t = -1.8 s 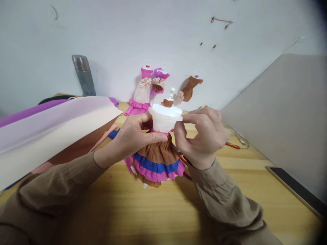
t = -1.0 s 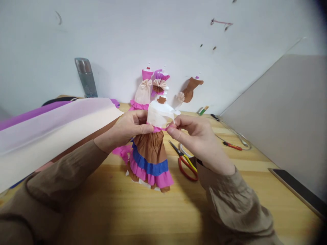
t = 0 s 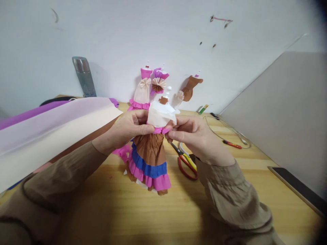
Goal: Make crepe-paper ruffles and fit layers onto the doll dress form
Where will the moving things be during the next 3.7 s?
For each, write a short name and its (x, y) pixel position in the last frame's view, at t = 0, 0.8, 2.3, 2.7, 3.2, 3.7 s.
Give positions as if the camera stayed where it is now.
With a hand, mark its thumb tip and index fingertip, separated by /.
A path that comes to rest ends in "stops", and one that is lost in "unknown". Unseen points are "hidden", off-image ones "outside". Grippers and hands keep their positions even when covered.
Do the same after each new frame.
doll dress form with brown, blue and pink tiered skirt: (154, 143) (155, 142) (159, 142) (166, 125) (161, 121) (156, 119)
blue crepe paper strip: (113, 135) (113, 135) (113, 135) (113, 135) (113, 135) (124, 138)
left hand: (159, 131)/(161, 119) (160, 133)/(164, 119) (166, 146)/(160, 133) (137, 95)/(140, 111) (134, 101)/(131, 116) (123, 138)/(124, 139)
right hand: (165, 134)/(168, 135) (163, 130)/(167, 131) (159, 131)/(159, 126) (168, 117)/(170, 116) (165, 117)/(168, 115) (160, 117)/(161, 111)

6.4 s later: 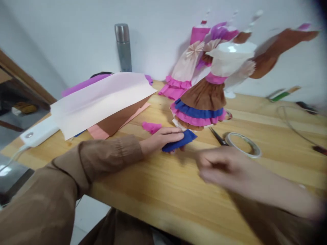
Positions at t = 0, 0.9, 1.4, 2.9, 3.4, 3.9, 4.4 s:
blue crepe paper strip: (181, 141) (188, 144) (196, 146) (219, 152) (207, 177) (192, 187) (184, 179)
small magenta crepe paper scrap: (152, 127) (152, 127) (152, 127) (152, 127) (152, 127) (161, 124) (152, 104)
left hand: (186, 135)/(184, 145) (189, 144)/(185, 139) (187, 137)/(181, 137) (184, 153)/(181, 146) (199, 188)/(196, 178) (166, 135)/(155, 135) (193, 169)/(188, 162)
right hand: (189, 161)/(192, 167) (191, 147)/(194, 146) (200, 155)/(207, 149) (251, 134)/(254, 133) (214, 157)/(208, 150) (189, 164)/(183, 163) (185, 171)/(181, 172)

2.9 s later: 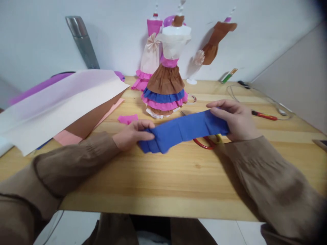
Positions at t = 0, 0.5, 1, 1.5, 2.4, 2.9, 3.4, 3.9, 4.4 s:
blue crepe paper strip: (183, 129) (175, 152) (169, 167) (160, 162) (152, 141) (156, 130) (156, 126) (157, 128) (158, 128)
small magenta crepe paper scrap: (128, 119) (128, 119) (134, 116) (123, 99) stops
left hand: (156, 137)/(154, 132) (170, 164)/(168, 156) (142, 127)/(133, 129) (167, 150)/(163, 146) (150, 126)/(151, 129) (151, 132)/(154, 130) (161, 147)/(157, 146) (163, 144)/(156, 145) (153, 140)/(152, 145)
right hand: (206, 109)/(208, 108) (181, 134)/(175, 130) (165, 148)/(161, 148) (162, 155)/(160, 157) (158, 155)/(156, 150) (166, 151)/(162, 147) (165, 147)/(161, 144) (169, 138)/(166, 145) (168, 143)/(165, 140)

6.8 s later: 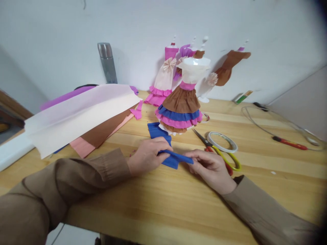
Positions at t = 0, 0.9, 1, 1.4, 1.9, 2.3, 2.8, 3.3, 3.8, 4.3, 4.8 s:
left hand: (170, 153)/(173, 155) (171, 157)/(179, 152) (174, 157)/(177, 157) (173, 162)/(176, 157) (175, 157)/(176, 155) (172, 153)/(171, 155) (174, 155)/(171, 155) (174, 157)/(171, 156) (177, 156)/(174, 154) (177, 152)/(172, 151) (176, 151)/(169, 153)
right hand: (186, 159)/(181, 159) (189, 155)/(185, 155) (187, 158)/(185, 155) (185, 156)/(182, 157) (183, 156)/(184, 161) (182, 156)/(184, 159) (185, 155)/(186, 159) (182, 154)/(185, 159) (184, 152)/(188, 160) (187, 153)/(189, 157) (187, 150)/(191, 153)

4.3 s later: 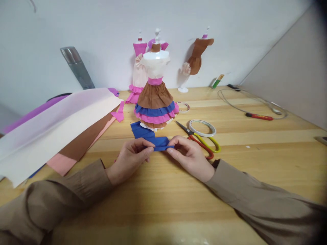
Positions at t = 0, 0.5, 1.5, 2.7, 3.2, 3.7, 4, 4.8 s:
blue crepe paper strip: (151, 138) (152, 139) (150, 146) (142, 130) (142, 135) stops
large cream crepe paper sheet: (56, 129) (56, 129) (56, 129) (56, 129) (51, 132) (48, 134) (29, 130) (52, 130)
purple crepe paper sheet: (33, 114) (33, 114) (33, 114) (33, 114) (33, 114) (28, 113) (26, 111) (40, 106)
salmon pink crepe paper sheet: (62, 164) (62, 164) (62, 164) (62, 164) (62, 164) (62, 164) (62, 164) (112, 119)
left hand: (157, 150)/(154, 149) (157, 149)/(151, 152) (158, 162)/(147, 167) (140, 138)/(142, 133) (103, 117)/(101, 118) (92, 118)/(92, 118) (74, 103)/(75, 107) (113, 130)/(108, 127)
right hand: (167, 148)/(170, 151) (166, 146)/(172, 148) (163, 143)/(158, 137) (151, 126)/(153, 124) (153, 129)/(156, 125) stops

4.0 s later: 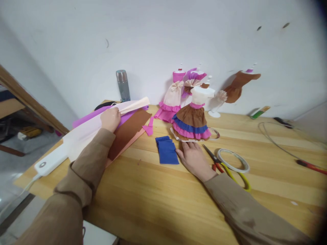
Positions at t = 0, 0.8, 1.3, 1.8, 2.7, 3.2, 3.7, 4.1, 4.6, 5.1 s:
large cream crepe paper sheet: (95, 131) (112, 137) stops
purple crepe paper sheet: (93, 116) (109, 120) stops
salmon pink crepe paper sheet: (130, 142) (143, 130) (133, 129) (135, 117) (186, 165) (187, 178) (200, 172) (202, 179) (201, 183) (192, 184)
left hand: (119, 112)/(117, 114) (142, 139)/(137, 135) (129, 118)/(126, 119) (118, 101)/(122, 97) (178, 164)/(182, 147) (174, 155)/(181, 145) (170, 149)/(176, 143) (176, 154)/(181, 149) (177, 159)/(181, 152) (172, 159)/(176, 150)
right hand: (177, 149)/(181, 143) (177, 149)/(181, 144) (176, 149)/(181, 142) (177, 149)/(182, 142) (168, 161)/(162, 146) (178, 155)/(172, 146) (182, 150)/(176, 143) (176, 155)/(170, 147) (174, 154)/(167, 149) (173, 152)/(168, 151)

